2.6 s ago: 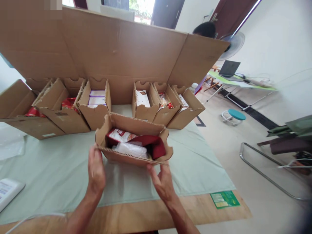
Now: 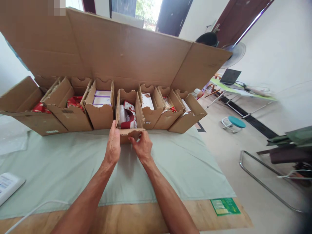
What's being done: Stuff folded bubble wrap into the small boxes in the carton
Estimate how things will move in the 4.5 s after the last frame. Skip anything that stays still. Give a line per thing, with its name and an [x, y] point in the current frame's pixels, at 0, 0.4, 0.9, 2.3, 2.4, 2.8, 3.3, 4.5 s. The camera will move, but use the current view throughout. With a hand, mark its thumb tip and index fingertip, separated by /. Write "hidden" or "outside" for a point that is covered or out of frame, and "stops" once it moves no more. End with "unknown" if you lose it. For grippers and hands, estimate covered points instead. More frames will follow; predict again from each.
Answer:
small cardboard box with maroon packets: [130, 118] [128, 107] [127, 97] stops
small cardboard box with white and purple packs: [101, 105] [101, 105] [101, 105] [123, 128] [123, 127] [120, 127] stops
left hand: [115, 126]/[115, 118] [117, 125]/[117, 121] [113, 159]/[115, 152] [99, 139]/[99, 132] [99, 137]/[99, 130] [102, 159]/[93, 150] [98, 187]/[102, 170] [97, 180]/[95, 170]
right hand: [129, 136]/[137, 134] [130, 124]/[136, 122] [111, 117]/[110, 106] [140, 143]/[140, 136] [140, 143]/[141, 135] [139, 156]/[137, 160] [30, 151]/[25, 154] [152, 166]/[143, 166]

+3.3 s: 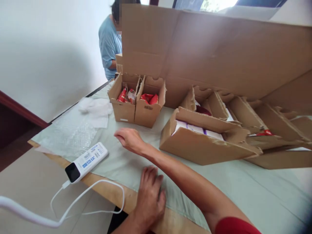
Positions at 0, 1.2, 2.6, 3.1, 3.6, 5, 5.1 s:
bubble wrap sheet: hidden [189, 191] [192, 198] [185, 201] [193, 203] [197, 207] [200, 206]
left hand: [159, 192]/[165, 177] [163, 187]/[158, 174] [187, 194]/[184, 177] [184, 207]/[177, 185] [180, 189]/[174, 170] [166, 203]/[162, 197] [168, 196]/[162, 195]
right hand: [116, 137]/[113, 138] [228, 203]/[214, 196] [201, 205]/[194, 186] [196, 215]/[190, 190] [222, 206]/[223, 190] [247, 232]/[234, 228] outside/[232, 215]

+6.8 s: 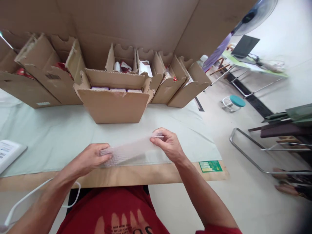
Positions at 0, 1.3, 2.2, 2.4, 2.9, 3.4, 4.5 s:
small cardboard box with white and purple packs: [116, 98] [116, 98] [116, 98] [116, 98] [119, 96] [118, 103] [100, 89]
bubble wrap sheet: [132, 149] [118, 87] [121, 89] [117, 83] [118, 85] [117, 93] [92, 71]
left hand: [113, 154]/[107, 159] [90, 89]/[89, 87] unknown
right hand: [148, 139]/[152, 139] [139, 88]/[136, 88] [147, 79]/[145, 86] [160, 79]/[158, 79] [143, 99]/[144, 89] [144, 110]/[150, 95] [147, 90]/[147, 74]

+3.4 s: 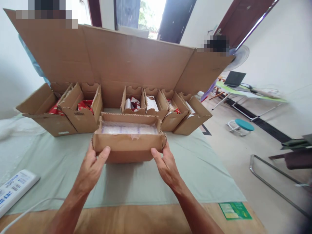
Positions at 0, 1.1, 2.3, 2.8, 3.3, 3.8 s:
small cardboard box with white and purple packs: [130, 138] [121, 132] [104, 133] [107, 133] [107, 120] [112, 110]
bubble wrap sheet: [130, 129] [117, 120] [102, 130] [105, 132] [108, 114] [113, 103]
left hand: [108, 142]/[103, 128] [101, 158]/[79, 128] [123, 186]/[106, 163] [105, 158]/[94, 144] [101, 134]/[90, 126] [113, 121]/[100, 115]
right hand: [153, 145]/[157, 129] [158, 134]/[156, 117] [118, 133]/[117, 123] [113, 144]/[121, 124] [118, 129]/[122, 119] [119, 129]/[120, 123]

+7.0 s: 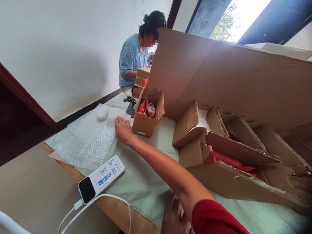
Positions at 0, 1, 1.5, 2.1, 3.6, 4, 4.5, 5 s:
bubble wrap sheet: [116, 116] outside [199, 227] [218, 231] outside outside outside outside
left hand: [196, 232]/[196, 206] [208, 229]/[190, 212] [181, 209]/[178, 206] [178, 216]/[164, 199] [184, 224]/[172, 201] [177, 206]/[171, 187] outside/[189, 208] [197, 228]/[188, 199]
right hand: [118, 128]/[114, 125] outside outside outside outside outside outside/[218, 219] outside/[217, 214]

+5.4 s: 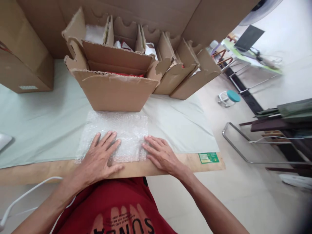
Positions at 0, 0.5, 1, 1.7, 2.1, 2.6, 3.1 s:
bubble wrap sheet: [116, 136] [118, 137] [121, 136] [122, 131] [124, 130] [123, 130] [124, 141]
left hand: [119, 160]/[120, 140] [103, 152]/[118, 143] [98, 148]/[100, 143] [97, 129]/[95, 129] [99, 123]/[97, 120] [98, 126]/[90, 117] [95, 127]/[91, 132]
right hand: [153, 153]/[143, 146] [149, 153]/[144, 140] [148, 139]/[145, 140] [149, 135]/[149, 135] [151, 134]/[152, 139] [149, 130]/[152, 124] [148, 142]/[149, 142]

